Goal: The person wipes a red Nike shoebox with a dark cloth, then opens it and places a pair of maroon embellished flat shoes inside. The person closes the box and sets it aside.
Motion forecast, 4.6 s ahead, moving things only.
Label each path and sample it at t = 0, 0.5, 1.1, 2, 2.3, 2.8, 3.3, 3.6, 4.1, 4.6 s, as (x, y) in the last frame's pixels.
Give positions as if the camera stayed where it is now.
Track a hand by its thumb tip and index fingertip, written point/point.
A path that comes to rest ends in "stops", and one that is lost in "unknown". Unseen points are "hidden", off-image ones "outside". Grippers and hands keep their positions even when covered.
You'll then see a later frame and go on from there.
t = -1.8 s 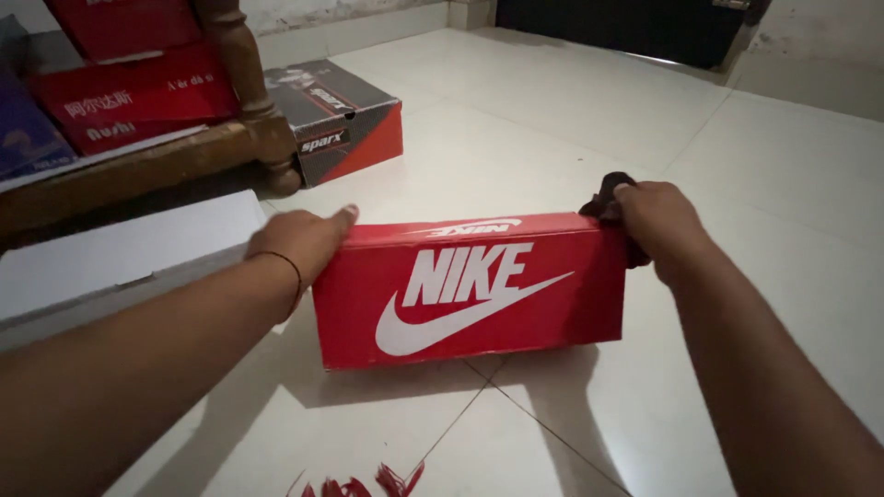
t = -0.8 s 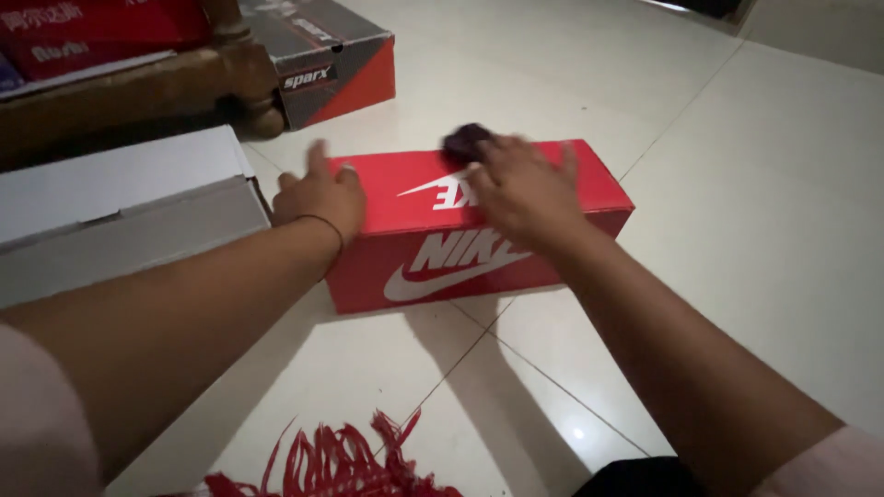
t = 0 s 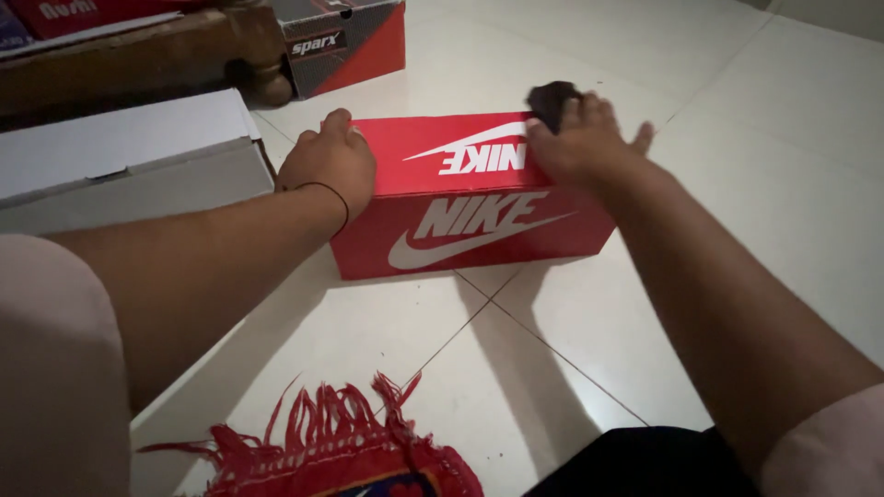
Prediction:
dark cloth: (552, 105) (461, 117) (440, 126) (501, 112) (445, 119) (553, 108) (469, 116) (569, 104) (396, 137) (556, 114)
right hand: (537, 123)/(579, 97) (454, 139)/(473, 106) (425, 148)/(465, 108) (486, 131)/(520, 98) (438, 148)/(457, 111) (535, 124)/(569, 96) (459, 141)/(488, 104) (548, 126)/(584, 100) (416, 163)/(411, 126) (532, 129)/(567, 106)

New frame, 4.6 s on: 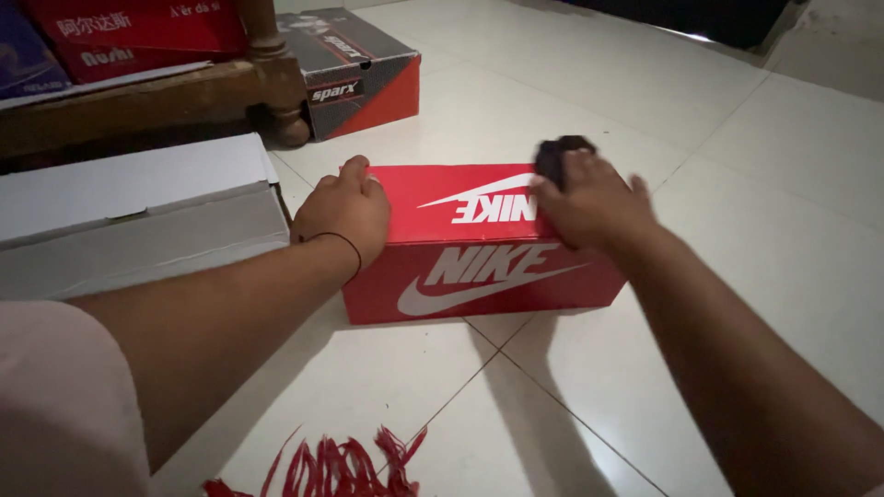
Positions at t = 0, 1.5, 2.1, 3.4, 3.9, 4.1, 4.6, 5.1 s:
red Nike shoebox: (486, 242) (496, 243) (489, 244) (488, 241) (495, 238) (496, 237) (491, 238) (508, 243)
dark cloth: (559, 166) (453, 198) (513, 217) (561, 210) (429, 210) (418, 222) (523, 216) (398, 232)
left hand: (367, 181)/(359, 164) (375, 182)/(367, 164) (373, 182)/(364, 164) (371, 180)/(363, 164) (372, 179)/(361, 160) (371, 178)/(361, 161) (371, 181)/(362, 163) (384, 161)/(381, 162)
right hand: (536, 180)/(570, 157) (468, 290)/(444, 176) (522, 297)/(497, 176) (534, 266)/(573, 175) (426, 298)/(443, 175) (413, 313)/(434, 178) (522, 282)/(528, 172) (393, 296)/(402, 182)

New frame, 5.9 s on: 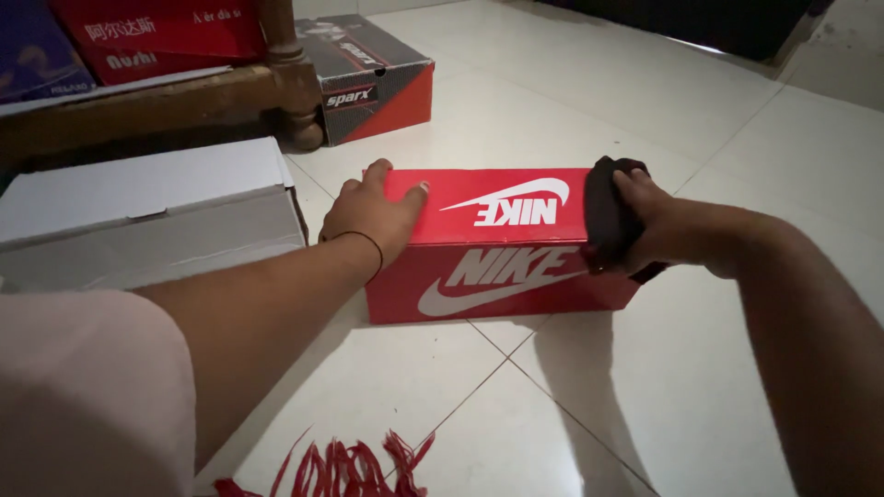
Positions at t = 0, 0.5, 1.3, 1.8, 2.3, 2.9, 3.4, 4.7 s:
red Nike shoebox: (504, 244) (506, 244) (519, 132) (539, 115) (525, 128) (504, 105) (492, 144) (457, 155)
dark cloth: (610, 217) (690, 294) (739, 256) stops
left hand: (422, 192)/(382, 168) (422, 193)/(378, 170) (419, 139)/(394, 138) outside outside outside outside/(387, 58) (403, 19)/(374, 49)
right hand: (612, 284)/(630, 171) (694, 237)/(686, 246) (650, 8)/outside outside outside outside/(562, 41) (490, 153)/(558, 108) (482, 205)/(529, 123)

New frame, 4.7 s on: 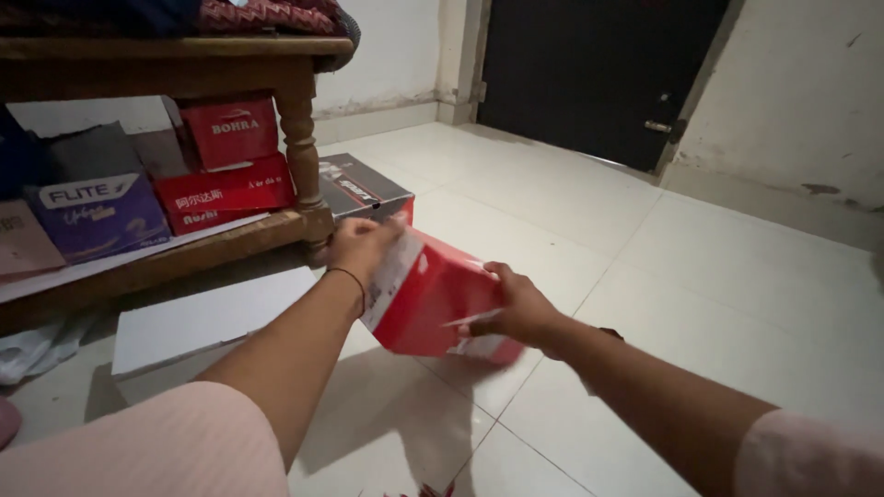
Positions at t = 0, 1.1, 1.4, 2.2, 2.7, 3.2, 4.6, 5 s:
red Nike shoebox: (442, 297) (489, 317) (481, 316) (497, 317) (502, 338) (500, 348) (497, 353) (491, 355)
left hand: (404, 220)/(382, 231) (420, 304)/(422, 296) (415, 324)/(418, 317) (415, 320)/(418, 308) (410, 347)/(404, 338) (404, 360)/(401, 354) (407, 354)/(402, 365) (395, 353)/(390, 363)
right hand: (462, 332)/(485, 272) (443, 382)/(451, 295) (459, 341)/(466, 306) (420, 301)/(444, 276) (424, 325)/(445, 293) (416, 341)/(439, 303) (415, 344)/(437, 305) (404, 344)/(429, 305)

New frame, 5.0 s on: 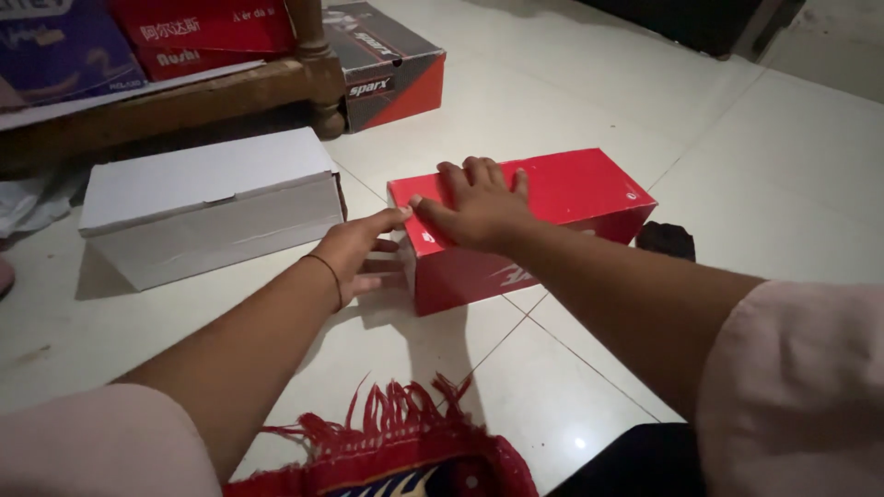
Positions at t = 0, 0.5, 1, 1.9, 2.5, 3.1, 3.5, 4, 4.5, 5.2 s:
red Nike shoebox: (518, 224) (489, 225) (489, 225) (494, 228) (496, 239) (498, 246) (493, 246) (497, 247) (497, 251) (484, 244)
left hand: (406, 212)/(401, 228) (368, 215)/(372, 229) (322, 225)/(314, 199) (368, 248)/(365, 252) (369, 236)/(383, 254) (374, 245)/(397, 249) (350, 234)/(370, 248) (335, 262)/(340, 277) (376, 257)/(382, 260) (346, 171)/(381, 203)
right hand: (416, 203)/(449, 165) (382, 205)/(418, 165) (376, 206)/(414, 165) (379, 207)/(420, 168) (374, 211)/(421, 176) (375, 209)/(424, 185) (372, 212)/(420, 189) (374, 214)/(421, 182) (374, 218)/(421, 182) (368, 225)/(406, 180)

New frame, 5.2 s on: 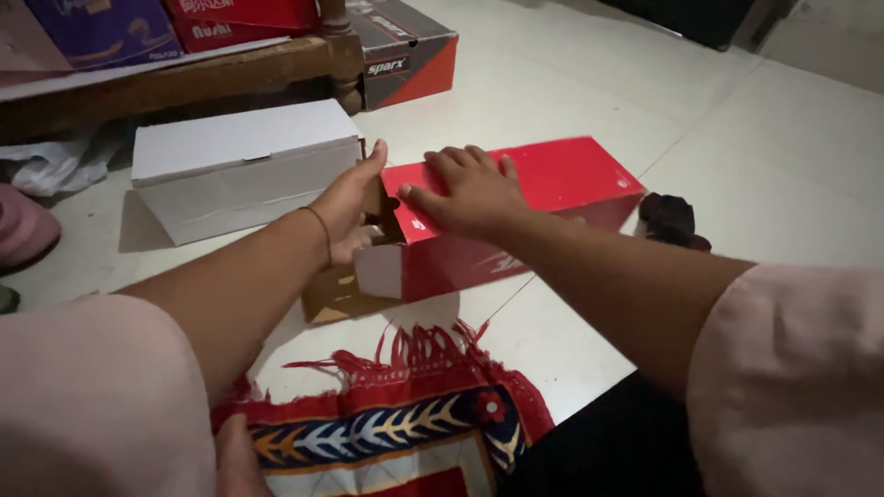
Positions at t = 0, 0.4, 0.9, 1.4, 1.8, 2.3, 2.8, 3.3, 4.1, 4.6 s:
red Nike shoebox: (508, 214) (494, 206) (490, 201) (466, 178) (457, 180) (419, 171) (445, 176) (469, 126) (430, 138) (464, 130)
left hand: (382, 143)/(410, 177) (396, 177)/(404, 196) (401, 160)/(385, 186) (407, 174)/(384, 219) (437, 178)/(410, 191) (378, 180)/(376, 201) (403, 192)/(401, 200) (416, 181)/(402, 151) (374, 162)/(399, 189) (407, 159)/(421, 187)
right hand: (403, 193)/(434, 156) (410, 195)/(458, 163) (401, 241)/(461, 193) (456, 254)/(510, 165) (462, 265)/(507, 163) (464, 259)/(464, 234) (463, 242)/(462, 258) (447, 188)/(445, 220) (439, 260)/(458, 218) (457, 250)/(475, 205)

